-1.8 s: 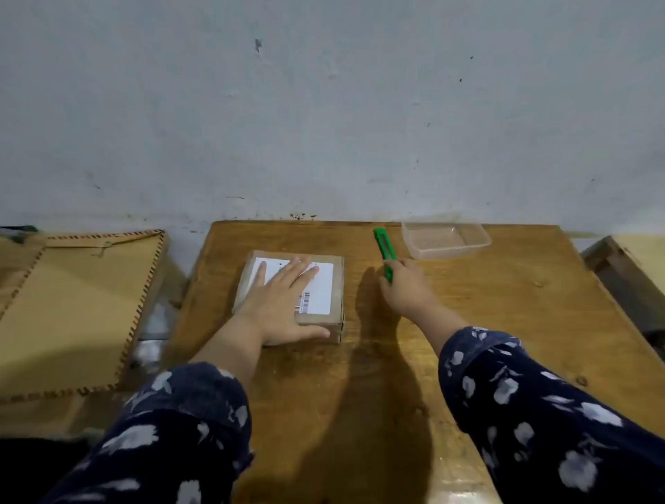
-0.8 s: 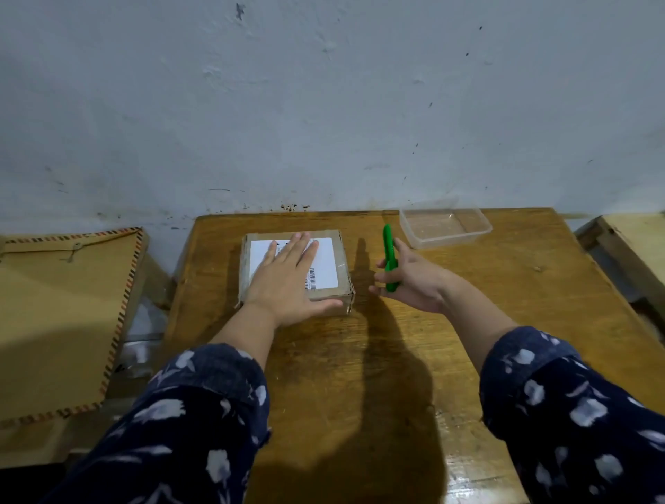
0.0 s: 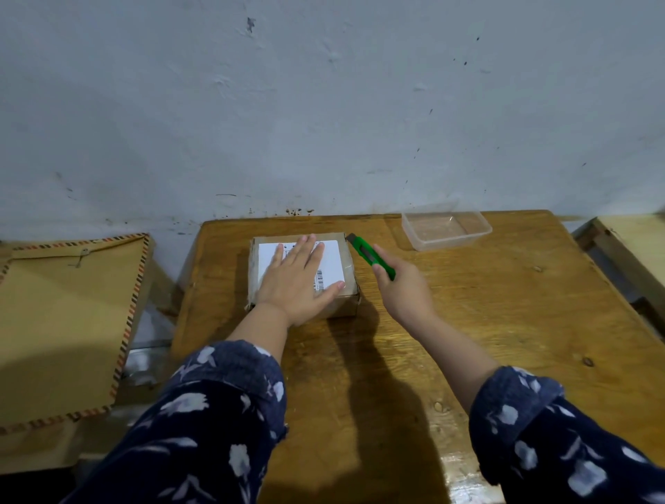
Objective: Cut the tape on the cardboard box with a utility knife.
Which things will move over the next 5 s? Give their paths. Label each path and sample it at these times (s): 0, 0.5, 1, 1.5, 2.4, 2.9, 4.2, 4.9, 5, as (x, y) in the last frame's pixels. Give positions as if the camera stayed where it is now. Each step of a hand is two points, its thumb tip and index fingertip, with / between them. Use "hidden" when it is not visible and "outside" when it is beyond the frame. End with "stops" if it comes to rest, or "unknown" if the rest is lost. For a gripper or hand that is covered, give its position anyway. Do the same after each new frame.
cardboard box with white label: (303, 273) (304, 273) (303, 273) (307, 268) (319, 262) (330, 271) (338, 266) stops
green utility knife: (375, 260) (367, 257) (379, 296) (404, 290) (393, 288) (396, 285) (402, 259) (389, 248) (389, 251)
left hand: (341, 278)/(321, 238) (340, 277)/(321, 238) (341, 277)/(321, 238) (346, 269)/(321, 233) (347, 268)/(308, 230) (359, 320)/(326, 258) (358, 302)/(350, 251) stops
right hand: (377, 262)/(378, 238) (370, 258)/(368, 239) (379, 297)/(374, 272) (408, 289)/(404, 277) (393, 285)/(396, 261) (399, 283)/(401, 259) (411, 269)/(405, 241) (395, 258)/(395, 230) (397, 261)/(394, 235)

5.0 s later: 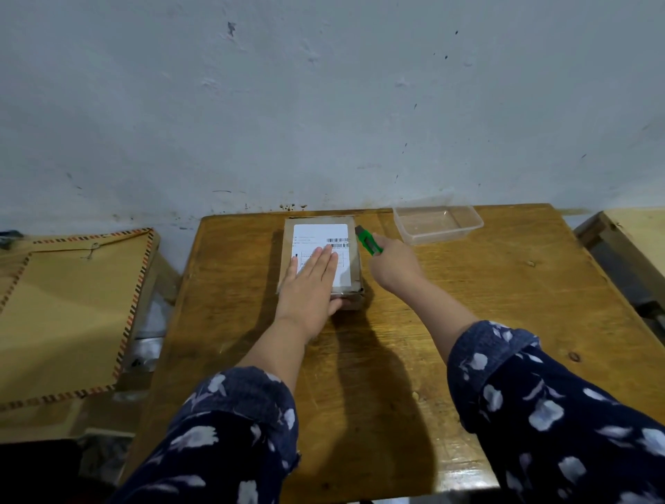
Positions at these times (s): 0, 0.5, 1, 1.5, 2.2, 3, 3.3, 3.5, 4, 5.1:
green utility knife: (371, 244) (375, 256) (374, 249) (372, 248) (379, 269) (393, 279) (385, 273) (381, 269) (373, 254) (384, 266)
left hand: (342, 293)/(334, 247) (340, 294)/(333, 246) (358, 277)/(323, 234) (369, 276)/(321, 233) (363, 275)/(322, 234) (350, 266)/(324, 235) (350, 268)/(323, 234) (356, 274)/(322, 234) stops
right hand: (377, 254)/(377, 229) (382, 268)/(380, 239) (382, 256)/(378, 231) (384, 259)/(378, 230) (389, 282)/(384, 250) (392, 295)/(400, 252) (386, 280)/(389, 251) (383, 278)/(385, 248) (377, 265)/(377, 235) (394, 271)/(388, 253)

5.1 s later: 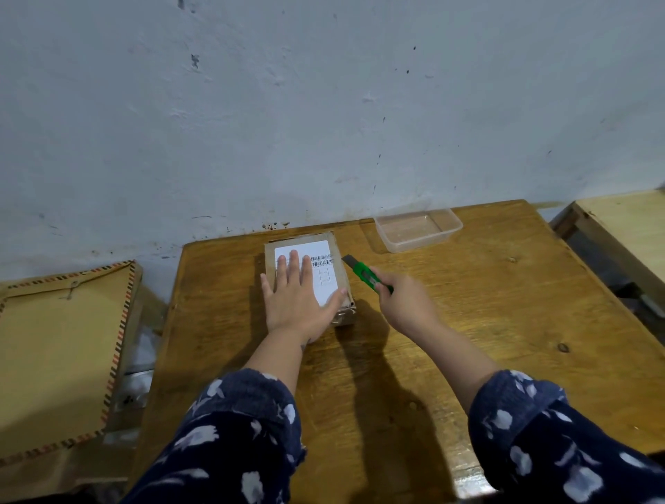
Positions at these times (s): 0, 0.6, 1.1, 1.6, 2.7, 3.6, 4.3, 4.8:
cardboard box with white label: (308, 279) (308, 280) (311, 288) (312, 290) (323, 275) stops
green utility knife: (370, 277) (385, 300) (393, 318) (392, 324) (354, 302) (360, 297) (402, 298) (391, 288)
left hand: (343, 287)/(305, 251) (354, 298)/(307, 254) (351, 320)/(318, 271) (344, 330)/(319, 274) (318, 319)/(280, 269) (312, 314)/(279, 270) (311, 315)/(281, 271) (330, 299)/(281, 269)
right hand: (379, 282)/(373, 264) (390, 302)/(387, 285) (399, 328)/(391, 306) (399, 333)/(388, 310) (373, 298)/(351, 283) (376, 299)/(348, 281) (427, 301)/(391, 279) (401, 298)/(394, 272)

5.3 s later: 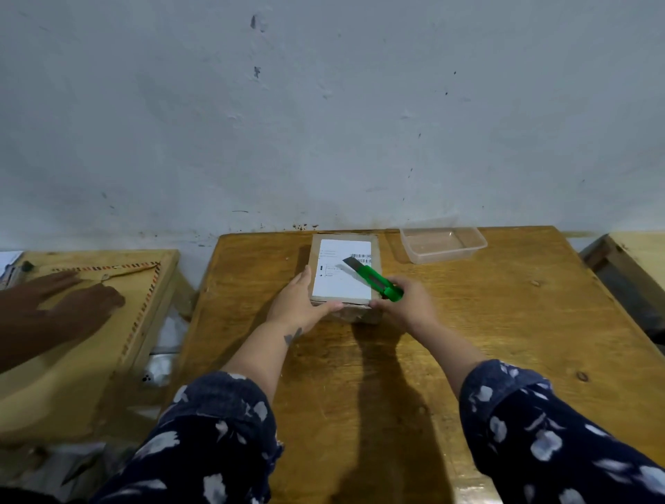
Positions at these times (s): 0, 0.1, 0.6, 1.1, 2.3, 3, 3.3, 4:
green utility knife: (378, 282) (377, 280) (378, 280) (415, 304) (416, 317) (404, 283) (401, 275) (410, 287)
left hand: (343, 303)/(308, 260) (342, 302)/(308, 259) (357, 295)/(317, 258) (373, 302)/(371, 273) (367, 302)/(367, 274) (366, 304)/(364, 276) (368, 304)/(365, 273) (379, 282)/(337, 246)
right hand: (370, 302)/(381, 278) (368, 301)/(380, 278) (372, 291)/(382, 277) (412, 307)/(413, 287) (413, 319)/(410, 293) (400, 279)/(406, 263) (398, 271)/(404, 256) (409, 284)/(405, 266)

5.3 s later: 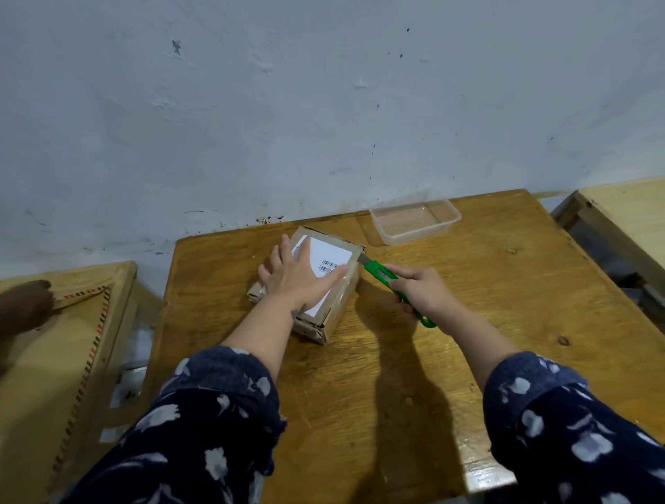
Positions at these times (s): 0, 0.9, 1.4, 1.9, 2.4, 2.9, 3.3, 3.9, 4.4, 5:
cardboard box with white label: (310, 282) (315, 285) (314, 287) (314, 291) (312, 290) (314, 290) (314, 290) (314, 290) (311, 290) (309, 295)
green utility knife: (393, 284) (392, 286) (391, 285) (389, 278) (394, 277) (394, 276) (408, 272) (385, 295) (378, 288) (372, 305)
left hand: (345, 266)/(308, 235) (374, 255)/(321, 239) (341, 254)/(349, 237) (341, 256)/(348, 243) (343, 252)/(353, 237) (345, 253)/(356, 242) (343, 253)/(354, 244) (344, 251)/(355, 246) (344, 321)/(336, 264) (354, 339)/(331, 271)
right hand: (392, 280)/(383, 262) (395, 284)/(386, 269) (395, 284)/(387, 269) (395, 279)/(384, 265) (396, 278)/(387, 259) (399, 277)/(388, 253) (414, 275)/(403, 255) (388, 295)/(373, 283) (388, 293)/(372, 279) (379, 313)/(366, 301)

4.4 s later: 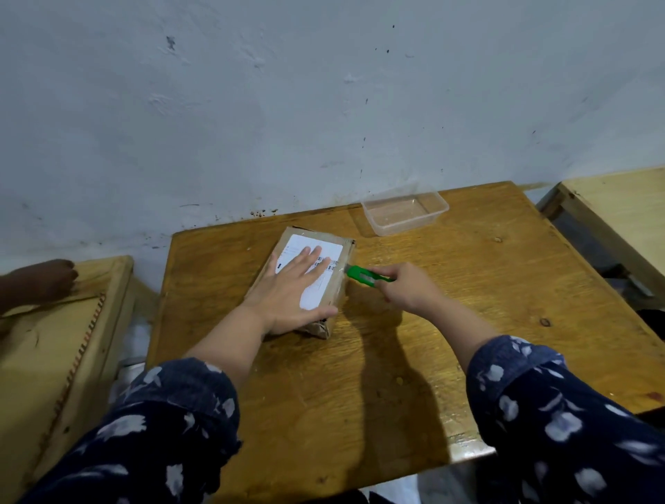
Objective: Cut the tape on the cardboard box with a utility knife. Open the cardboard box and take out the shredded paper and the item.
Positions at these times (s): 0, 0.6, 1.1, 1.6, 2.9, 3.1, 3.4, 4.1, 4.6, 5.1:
cardboard box with white label: (304, 277) (303, 282) (304, 280) (294, 282) (293, 279) (302, 292) (319, 318) (326, 328) (327, 315) (318, 288)
green utility knife: (370, 277) (365, 296) (414, 303) (414, 286) (333, 223) (333, 223) (333, 223) (333, 223) (333, 223) hidden
left hand: (337, 305)/(328, 253) (346, 323)/(324, 260) (349, 318)/(323, 259) (350, 311)/(309, 259) (316, 272)/(283, 237) (308, 280)/(282, 247) (308, 337)/(255, 301) (308, 360)/(265, 320) (286, 290)/(250, 263) (259, 252)/(244, 233)
right hand: (378, 279)/(364, 266) (370, 298)/(357, 287) (423, 304)/(403, 286) (401, 297)/(412, 269) (303, 228)/(298, 229) (337, 247)/(332, 243) (373, 306)/(371, 286) (368, 349)/(362, 316) (357, 255)/(377, 235) (351, 221)/(353, 192)

